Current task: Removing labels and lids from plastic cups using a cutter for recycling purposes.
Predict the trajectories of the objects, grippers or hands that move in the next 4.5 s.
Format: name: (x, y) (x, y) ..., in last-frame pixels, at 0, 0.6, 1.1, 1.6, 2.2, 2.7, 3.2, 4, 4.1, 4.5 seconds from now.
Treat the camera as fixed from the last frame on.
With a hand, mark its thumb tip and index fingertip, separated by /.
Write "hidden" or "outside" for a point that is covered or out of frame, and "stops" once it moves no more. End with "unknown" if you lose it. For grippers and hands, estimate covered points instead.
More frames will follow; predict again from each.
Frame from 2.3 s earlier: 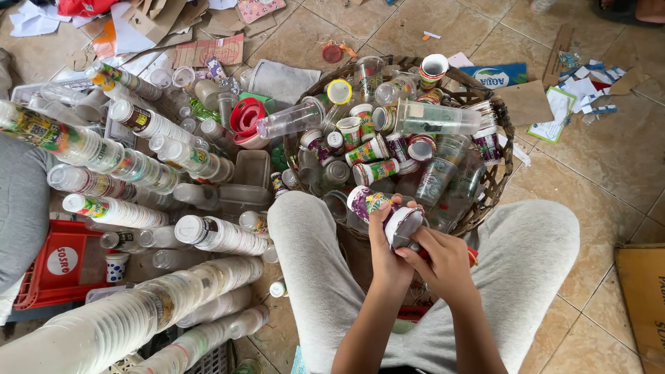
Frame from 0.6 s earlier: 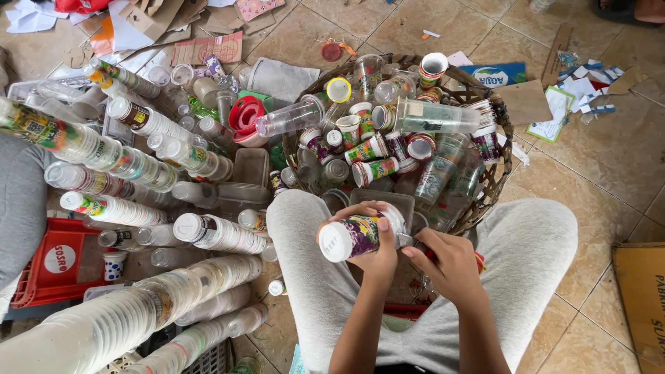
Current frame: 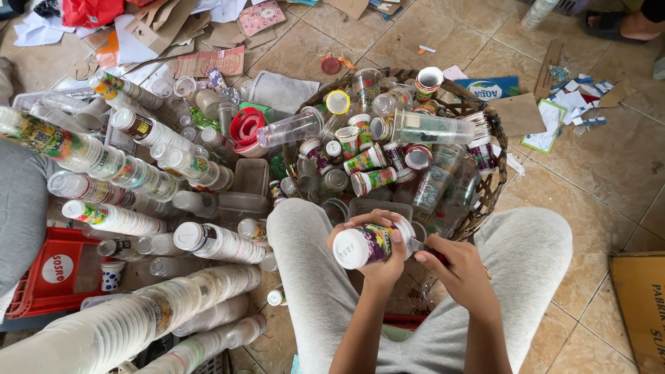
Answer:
purple-labelled white plastic cup: (372, 243) (366, 227) (372, 230) (384, 218) (356, 210) (365, 198) (366, 204) (353, 209) (350, 209) (366, 219)
red-handled cutter: (447, 260) (435, 245) (435, 245) (436, 251) (428, 226) (418, 220) (413, 237) (407, 247) (405, 246) (421, 262)
left hand: (398, 231)/(355, 225) (385, 217)/(352, 202) (396, 217)/(357, 206) (390, 213)/(384, 206) (351, 197)/(354, 194) (387, 196)/(356, 177) (387, 200)/(358, 188) (358, 193)/(347, 194) (347, 191)/(357, 190) (351, 204)/(367, 198)
right hand: (416, 255)/(430, 261) (414, 239)/(420, 246) (414, 228)/(410, 240) (415, 232)/(412, 252) (403, 217)/(407, 220) (403, 219)/(401, 218) (391, 217)/(389, 213) (403, 217)/(391, 213) (402, 221)/(396, 208) (396, 248)/(391, 240)

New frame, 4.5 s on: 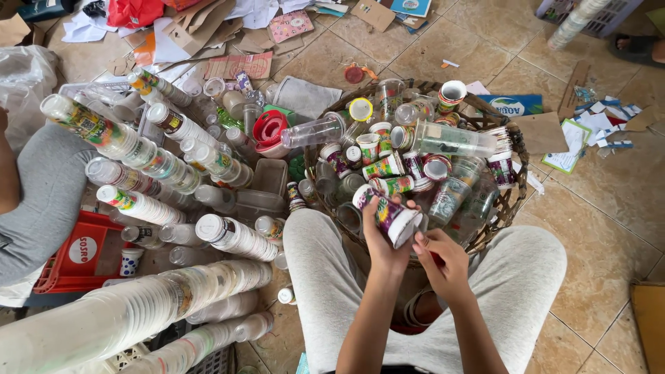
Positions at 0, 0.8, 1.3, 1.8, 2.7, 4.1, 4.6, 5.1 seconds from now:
purple-labelled white plastic cup: (387, 215) (382, 224) (370, 228) (376, 232) (381, 226) (379, 221) stops
red-handled cutter: (439, 261) (444, 264) (454, 261) (449, 264) (447, 261) (447, 250) stops
left hand: (373, 199)/(389, 195) (401, 217)/(373, 200) (391, 216)/(351, 202) (400, 219)/(355, 206) (404, 216)/(363, 200) (403, 208)/(366, 197) (402, 206)/(365, 197) (396, 206)/(360, 197)
right hand: (415, 245)/(411, 236) (417, 257)/(422, 257) (419, 262)/(426, 264) (420, 263)/(424, 262) (420, 255)/(424, 257) (423, 239)/(414, 236) (426, 239)/(416, 237) (423, 238)/(416, 240)

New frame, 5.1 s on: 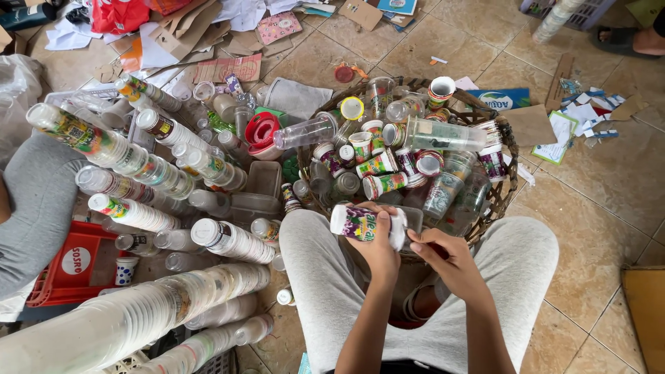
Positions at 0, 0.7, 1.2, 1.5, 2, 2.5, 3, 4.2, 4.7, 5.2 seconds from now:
purple-labelled white plastic cup: (368, 225) (377, 227) (354, 233) (357, 237) (360, 233) (367, 223) (360, 228) (356, 221) (363, 222) (364, 222)
red-handled cutter: (439, 249) (453, 255) (434, 267) (433, 267) (430, 263) (428, 249) (422, 254) (420, 251) stops
left hand: (387, 210)/(352, 203) (401, 217)/(365, 202) (345, 241)/(332, 209) (365, 237)/(335, 215) (362, 233)/(345, 213) (375, 215)/(355, 203) (373, 212)/(347, 209) (362, 209)/(353, 209) (371, 210)/(362, 208) (377, 207)/(353, 205)
right hand: (416, 242)/(409, 244) (426, 252)/(425, 250) (405, 259)/(404, 252) (401, 259)/(400, 255) (402, 254)/(400, 247) (404, 244)/(405, 243) (399, 242)/(393, 237) (396, 243)/(394, 239) (397, 245)/(397, 247) (398, 232)/(392, 234)

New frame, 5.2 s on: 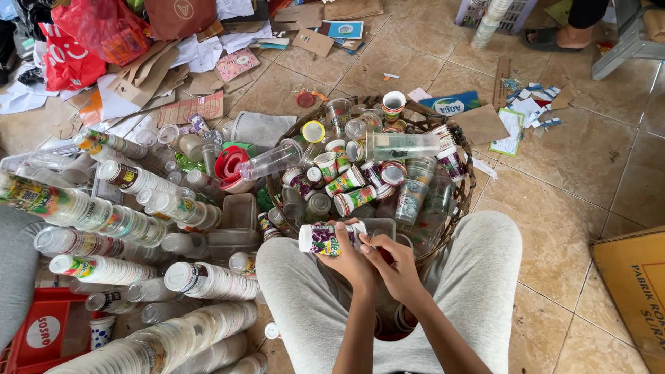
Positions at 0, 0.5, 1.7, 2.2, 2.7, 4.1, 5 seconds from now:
purple-labelled white plastic cup: (332, 239) (332, 242) (326, 245) (327, 247) (338, 251) (345, 257) (348, 251)
red-handled cutter: (387, 257) (390, 258) (389, 253) (398, 263) (412, 274) (411, 273) (422, 272)
left hand: (343, 223)/(320, 223) (342, 223)/(314, 224) (338, 226)/(313, 226) (336, 231)/(314, 229) (349, 241)/(324, 227) (360, 244)/(333, 233) (363, 242)/(332, 225)
right hand: (364, 245)/(359, 248) (369, 252)/(363, 251) (368, 244)/(359, 245) (377, 257)/(373, 262) (387, 274)/(384, 269) (384, 271)/(380, 264) (396, 274)/(402, 273)

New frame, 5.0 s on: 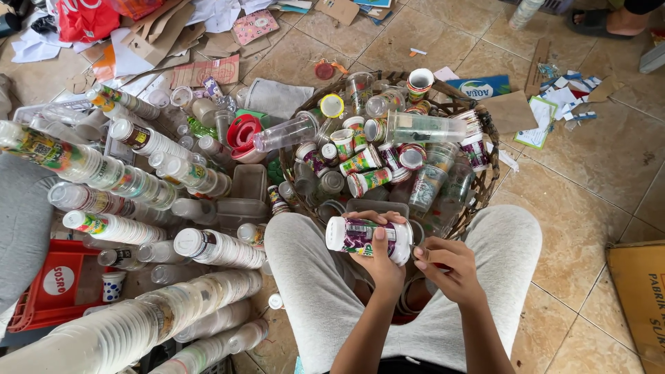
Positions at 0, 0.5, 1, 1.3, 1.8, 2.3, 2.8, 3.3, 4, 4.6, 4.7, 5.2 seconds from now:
purple-labelled white plastic cup: (368, 238) (364, 237) (374, 238) (369, 236) (352, 226) (349, 232) (351, 233) (356, 231) (319, 221) (316, 217) (320, 216) (346, 212)
red-handled cutter: (442, 266) (437, 267) (438, 251) (443, 250) (432, 257) (419, 263) (415, 266) (418, 266) (423, 225) (411, 221) (412, 221) (424, 252)
left hand: (384, 230)/(353, 210) (380, 229)/(352, 209) (394, 228)/(368, 212) (383, 228)/(360, 213) (342, 230)/(345, 200) (364, 229)/(336, 204) (362, 233)/(346, 203) (364, 232)/(350, 201) (323, 211)/(309, 206) (320, 205)/(308, 199) (324, 205)/(314, 196) (341, 212)/(352, 193)
right hand: (415, 265)/(420, 265) (409, 266)/(412, 266) (414, 242)/(409, 244) (430, 240)/(422, 232) (409, 255)/(402, 222) (398, 267)/(398, 231) (395, 275)/(397, 249) (398, 272)/(394, 251) (407, 215)/(399, 196) (392, 220)/(396, 219) (391, 216)/(401, 221) (412, 211)/(408, 196)

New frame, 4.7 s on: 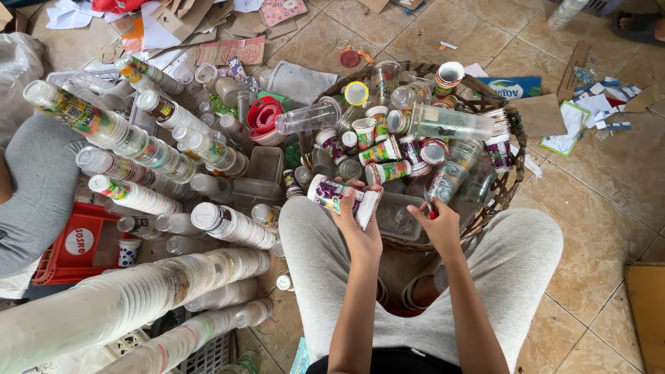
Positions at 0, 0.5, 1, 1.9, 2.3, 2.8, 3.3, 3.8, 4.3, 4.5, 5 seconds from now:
purple-labelled white plastic cup: (343, 201) (371, 199) (406, 203) (396, 206) (396, 206) (400, 212) (399, 209) (398, 214) (387, 221) (395, 218) (394, 207)
red-handled cutter: (432, 214) (445, 246) (443, 258) (436, 256) (438, 252) (443, 260) (442, 261) (452, 258) (503, 250) (466, 247) (470, 239)
left hand: (348, 190)/(338, 180) (367, 198)/(379, 181) (387, 210)/(407, 196) (411, 210)/(398, 193) (412, 208)/(398, 195) (407, 217)/(396, 186) (416, 218)/(391, 185) (421, 218)/(392, 188) (406, 224)/(372, 199) (422, 218)/(377, 194) (432, 209)/(382, 180)
right hand: (411, 208)/(421, 213) (436, 204)/(433, 188) (417, 244)/(416, 237) (412, 240)/(409, 240) (414, 235)/(411, 232) (415, 258)/(418, 252) (415, 249)/(420, 250) (426, 249)/(431, 248) (487, 232)/(488, 218) (441, 240)/(478, 199) (441, 220)/(474, 187)

